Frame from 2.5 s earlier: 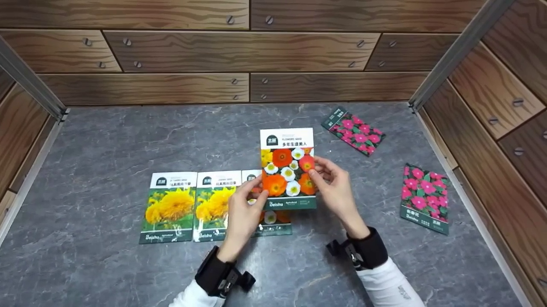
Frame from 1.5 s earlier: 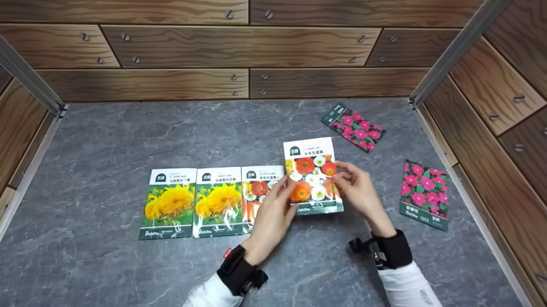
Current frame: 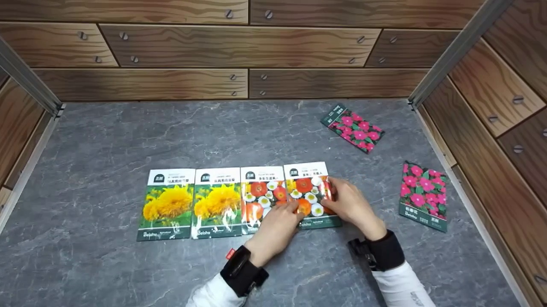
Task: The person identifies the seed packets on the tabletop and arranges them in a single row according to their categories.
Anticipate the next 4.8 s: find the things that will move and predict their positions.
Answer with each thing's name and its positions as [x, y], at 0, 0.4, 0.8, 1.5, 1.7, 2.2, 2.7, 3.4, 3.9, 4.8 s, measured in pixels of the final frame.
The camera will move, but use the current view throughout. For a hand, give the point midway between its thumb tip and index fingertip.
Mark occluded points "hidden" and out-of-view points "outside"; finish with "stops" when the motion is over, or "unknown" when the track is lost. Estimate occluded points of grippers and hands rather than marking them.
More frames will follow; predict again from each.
pink periwinkle seed packet: [424, 195] [424, 195] [424, 195] [424, 195] [424, 195] [424, 195] [426, 194] [389, 192] [384, 193] [321, 182]
left hand: [308, 222] [308, 223] [308, 224] [307, 223] [307, 222] [313, 214] [312, 198] [311, 197] [314, 196] [299, 182]
right hand: [332, 192] [330, 194] [329, 195] [329, 196] [329, 196] [340, 188] [397, 194] [387, 194] [402, 192] [348, 179]

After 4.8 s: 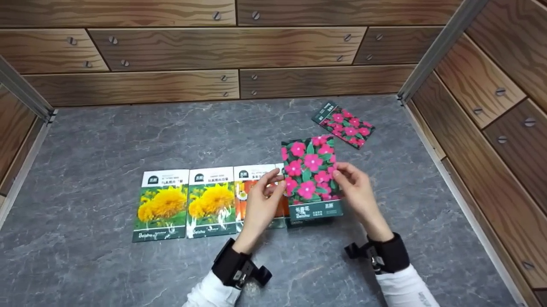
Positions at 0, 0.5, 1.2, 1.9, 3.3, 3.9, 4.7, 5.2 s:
pink periwinkle seed packet: [311, 177] [305, 180] [325, 177] [348, 180] [345, 188] stops
pink periwinkle seed packet: [344, 125] [344, 125] [344, 125] [344, 125] [344, 125] [344, 125] [342, 125] [300, 132]
left hand: [291, 179] [291, 183] [312, 179] [349, 205] [345, 216] [348, 204] [298, 168] [280, 157]
right hand: [339, 174] [333, 175] [348, 166] [367, 166] [362, 177] [363, 172] [355, 145] [321, 147]

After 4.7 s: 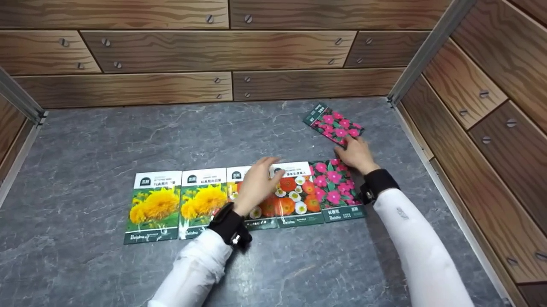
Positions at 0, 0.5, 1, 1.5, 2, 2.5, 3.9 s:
pink periwinkle seed packet: [333, 126] [292, 133] [284, 136] [284, 136] [284, 130] [282, 147] [281, 163]
left hand: [291, 168] [272, 158] [270, 153] [272, 154] [270, 152] [259, 155] [265, 176]
right hand: [346, 146] [314, 148] [309, 142] [316, 145] [318, 136] [319, 150] [311, 170]

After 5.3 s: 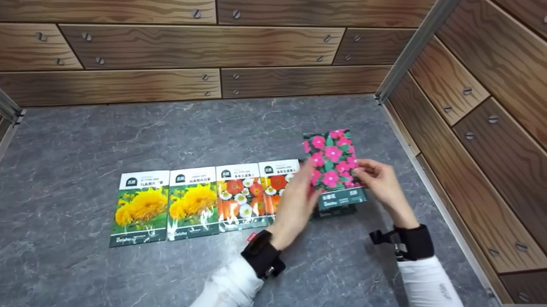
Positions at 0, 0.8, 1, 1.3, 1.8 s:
pink periwinkle seed packet: [334, 169] [365, 173] [367, 174] [364, 178] [364, 178]
left hand: [326, 181] [360, 204] [365, 208] [363, 214] [361, 214]
right hand: [359, 171] [388, 174] stops

